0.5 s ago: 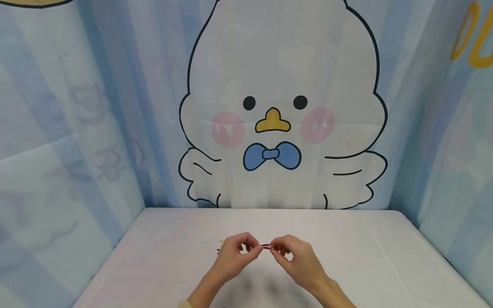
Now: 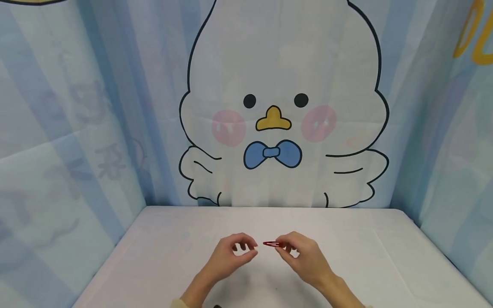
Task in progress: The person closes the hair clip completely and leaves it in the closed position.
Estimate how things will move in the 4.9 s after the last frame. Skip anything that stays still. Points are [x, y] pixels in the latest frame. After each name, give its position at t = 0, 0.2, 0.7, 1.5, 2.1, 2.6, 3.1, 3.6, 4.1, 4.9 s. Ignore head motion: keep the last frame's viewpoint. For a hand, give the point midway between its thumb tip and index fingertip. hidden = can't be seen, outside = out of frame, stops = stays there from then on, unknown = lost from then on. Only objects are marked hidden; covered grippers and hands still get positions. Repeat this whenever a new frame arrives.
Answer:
dark red snap hair clip: [273, 244] [279, 243] [289, 246] [303, 252] [308, 260] [308, 268] stops
red snap hair clip: [222, 250] [222, 250] [222, 250] [222, 250] [222, 250] [222, 250] [227, 249] [237, 246] [244, 243] [261, 246]
left hand: [258, 246] [250, 245] [228, 242] [220, 244] [221, 246] [222, 247] [223, 248] [232, 245] [241, 241] [255, 243]
right hand: [278, 245] [283, 245] [294, 247] [307, 253] [312, 262] [311, 267] [311, 268] [308, 258] [297, 248] [273, 245]

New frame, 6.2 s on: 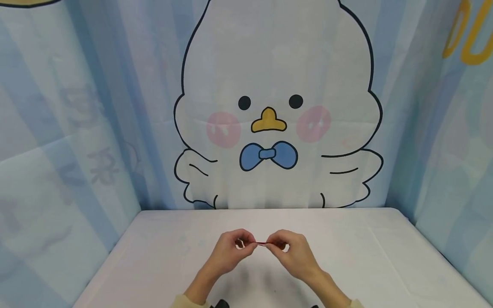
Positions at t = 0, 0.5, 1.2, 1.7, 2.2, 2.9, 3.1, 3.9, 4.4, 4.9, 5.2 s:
red snap hair clip: [261, 243] [262, 241] [262, 240] [263, 240] [271, 233] [278, 234] [278, 236] [279, 242] [279, 245] stops
left hand: [257, 242] [257, 241] [257, 239] [251, 235] [238, 231] [226, 231] [223, 232] [216, 238] [218, 240] stops
right hand: [267, 243] [268, 243] [266, 240] [269, 240] [275, 233] [282, 235] [282, 236] [283, 242] [283, 244] [284, 242] [287, 238]

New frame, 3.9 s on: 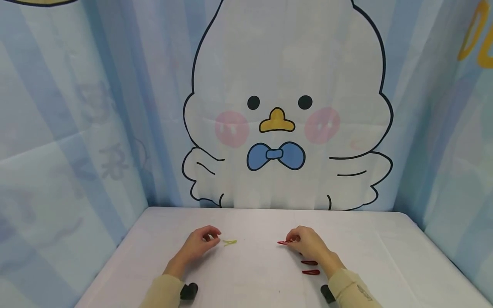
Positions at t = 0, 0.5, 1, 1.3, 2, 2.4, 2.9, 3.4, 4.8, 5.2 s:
yellow snap hair clip: [230, 242] [230, 242] [230, 243] [231, 242] [233, 239] [244, 242] [255, 242] [263, 244] [267, 244] [267, 242]
left hand: [221, 236] [224, 239] [226, 239] [227, 240] [230, 239] [240, 240] [250, 239] [258, 241] [263, 244] [264, 240]
right hand: [288, 243] [289, 245] [290, 243] [293, 239] [294, 236] [289, 233] [278, 238] [269, 242] [273, 243] [273, 241]

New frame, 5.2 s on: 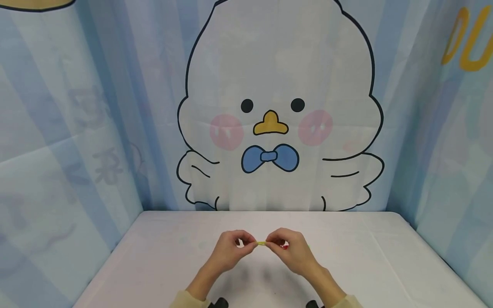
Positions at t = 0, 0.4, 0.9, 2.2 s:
yellow snap hair clip: [261, 243] [262, 240] [263, 240] [276, 242]
left hand: [258, 242] [258, 239] [259, 239] [248, 242]
right hand: [268, 242] [269, 239] [269, 239] [281, 242]

